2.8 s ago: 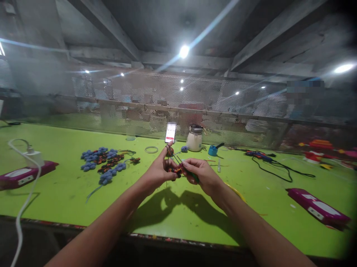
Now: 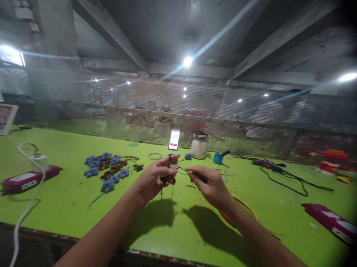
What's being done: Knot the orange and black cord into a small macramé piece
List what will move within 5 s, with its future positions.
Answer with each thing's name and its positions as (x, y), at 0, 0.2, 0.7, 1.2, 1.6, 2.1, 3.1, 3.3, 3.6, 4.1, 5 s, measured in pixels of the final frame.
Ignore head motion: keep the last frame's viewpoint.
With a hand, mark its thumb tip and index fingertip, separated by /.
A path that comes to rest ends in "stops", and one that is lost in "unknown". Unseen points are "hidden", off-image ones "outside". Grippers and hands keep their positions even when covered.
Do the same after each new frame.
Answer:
orange and black knotted cord piece: (168, 178) (168, 177) (174, 180) (176, 178) (169, 176) (173, 184) (178, 180) (177, 182) (180, 190) (178, 193) (178, 192)
green-handled crochet hook: (196, 175) (197, 175) (195, 181) (198, 184) (196, 177) (194, 181) (198, 176) (197, 178) (199, 184) (199, 188) (197, 188)
left hand: (177, 171)/(180, 156) (177, 171)/(180, 156) (185, 177)/(182, 153) (186, 178)/(182, 152) (176, 169)/(179, 153) (183, 183)/(186, 162) (182, 184)/(186, 166) (183, 189)/(187, 165) (182, 191)/(191, 175) (181, 192)/(189, 181) (181, 191)/(187, 181)
right hand: (190, 176)/(184, 171) (191, 176)/(185, 172) (188, 175)/(184, 175) (190, 174)/(186, 175) (190, 177)/(185, 174) (188, 176)/(184, 174) (194, 176)/(187, 173) (194, 180)/(186, 176) (194, 186)/(184, 186) (195, 191)/(184, 192) (195, 189)/(183, 190)

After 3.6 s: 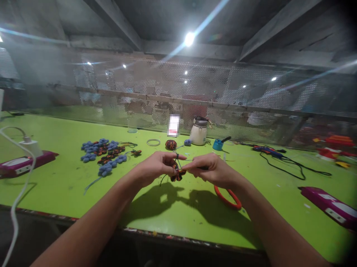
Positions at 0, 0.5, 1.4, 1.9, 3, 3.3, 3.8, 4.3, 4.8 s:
orange and black knotted cord piece: (177, 174) (175, 177) (175, 176) (176, 171) (175, 158) (176, 156) (173, 161) (171, 162) (177, 164)
green-handled crochet hook: (196, 168) (196, 172) (195, 173) hidden (189, 168) (191, 170) (192, 167) (193, 165) (191, 162)
left hand: (179, 175)/(189, 159) (178, 176)/(187, 165) (178, 175)/(185, 165) (180, 172)/(183, 163) (182, 159)/(184, 143) (184, 157)/(184, 143) (177, 160)/(180, 145) (174, 160)/(175, 156) (180, 163)/(180, 143)
right hand: (191, 170)/(181, 170) (193, 175)/(181, 176) (192, 173)/(180, 174) (191, 172)/(180, 172) (183, 159)/(181, 158) (185, 158)/(183, 154) (191, 162)/(178, 155) (189, 165)/(177, 159) (188, 164)/(179, 156)

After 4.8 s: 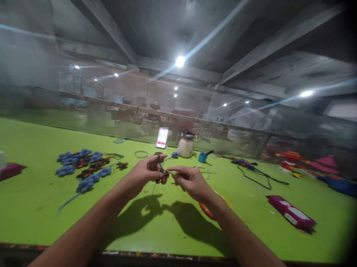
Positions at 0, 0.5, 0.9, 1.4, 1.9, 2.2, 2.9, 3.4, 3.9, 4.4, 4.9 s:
orange and black knotted cord piece: (163, 177) (160, 176) (159, 178) (160, 173) (158, 186) (165, 183) (162, 177) (163, 180) (163, 180) (160, 178) (160, 179)
green-handled crochet hook: (176, 175) (173, 177) (173, 178) (173, 180) (172, 181) (180, 179) (176, 183) (179, 185) (178, 180) (179, 187) (175, 184)
left hand: (166, 176)/(167, 157) (167, 173)/(159, 148) (167, 174)/(157, 149) (169, 173)/(157, 146) unknown
right hand: (174, 177)/(166, 170) (169, 177)/(163, 173) (168, 178)/(163, 174) (168, 174)/(167, 173) (166, 183)/(161, 180) (173, 182)/(166, 179) (169, 177)/(165, 172) (170, 179)/(169, 174) (171, 179)/(168, 178) (169, 179)/(170, 178) (167, 179)/(167, 178)

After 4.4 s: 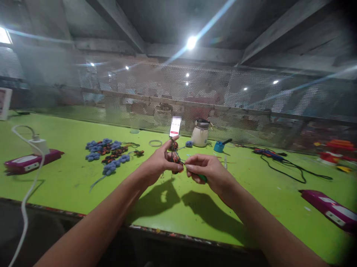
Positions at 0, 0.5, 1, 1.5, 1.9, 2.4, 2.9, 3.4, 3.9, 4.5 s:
orange and black knotted cord piece: (176, 165) (177, 166) (178, 171) (179, 175) (179, 177) (180, 178) (181, 177) (180, 177) (180, 175) (181, 168)
green-handled crochet hook: (197, 174) (193, 171) (195, 170) (199, 172) (200, 172) (202, 172) (204, 170) (205, 171) (202, 174) (196, 170)
left hand: (184, 169)/(176, 137) (183, 169)/(178, 140) (183, 173)/(181, 141) (185, 178)/(184, 142) (185, 182)/(187, 143) (186, 182)/(189, 144) (186, 179)/(189, 144) (185, 180)/(189, 148) (184, 179)/(191, 149) (189, 173)/(180, 139)
right hand: (187, 166)/(187, 166) (184, 166)/(184, 165) (191, 171)/(188, 169) (194, 174)/(193, 175) (196, 176)/(195, 178) (199, 177)/(200, 178) (199, 175)/(199, 177) (200, 176)/(201, 179) (199, 178)/(200, 180) (189, 165)/(184, 163)

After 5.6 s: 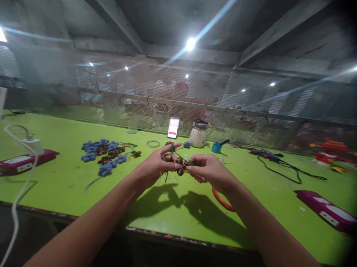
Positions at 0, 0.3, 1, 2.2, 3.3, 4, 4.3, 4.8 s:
green-handled crochet hook: (191, 164) (191, 164) (190, 164) (191, 168) (189, 170) (190, 168) (191, 167) (188, 171)
left hand: (182, 167)/(182, 144) (184, 169)/(182, 143) (182, 171)/(186, 145) (177, 173)/(185, 149) (183, 175)/(186, 147) (183, 169)/(174, 135) (184, 164)/(173, 135) (186, 165)/(170, 135)
right hand: (185, 168)/(186, 169) (186, 169)/(189, 170) (189, 171)/(188, 169) (190, 176)/(187, 171) (188, 171)/(182, 167) (186, 168)/(182, 165) (185, 165)/(181, 162) (180, 165)/(179, 158)

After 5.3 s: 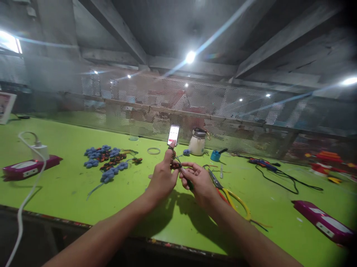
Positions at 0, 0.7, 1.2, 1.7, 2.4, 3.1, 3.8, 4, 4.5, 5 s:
orange and black knotted cord piece: (176, 166) (177, 167) (177, 168) (175, 171) (177, 172) (180, 169) (181, 172) (181, 171) (183, 173) (181, 179)
green-handled crochet hook: (189, 182) (192, 170) (193, 169) (199, 171) (191, 170) (191, 175) (192, 175) (192, 173) (194, 171) (202, 164)
left hand: (181, 168)/(174, 144) (182, 167)/(171, 146) (179, 167)/(171, 144) (177, 169)/(177, 151) (180, 172)/(182, 156) (182, 170)/(179, 150) (185, 173)/(179, 147) (185, 173)/(183, 152) (184, 173)/(182, 175) (182, 181)/(186, 156)
right hand: (181, 169)/(182, 166) (187, 168)/(186, 166) (189, 170)/(188, 169) (191, 172)/(190, 173) (187, 169)/(187, 171) (185, 168)/(181, 165) (185, 168)/(182, 165) (186, 166)/(184, 166) (190, 163)/(187, 163) (197, 158)/(196, 159)

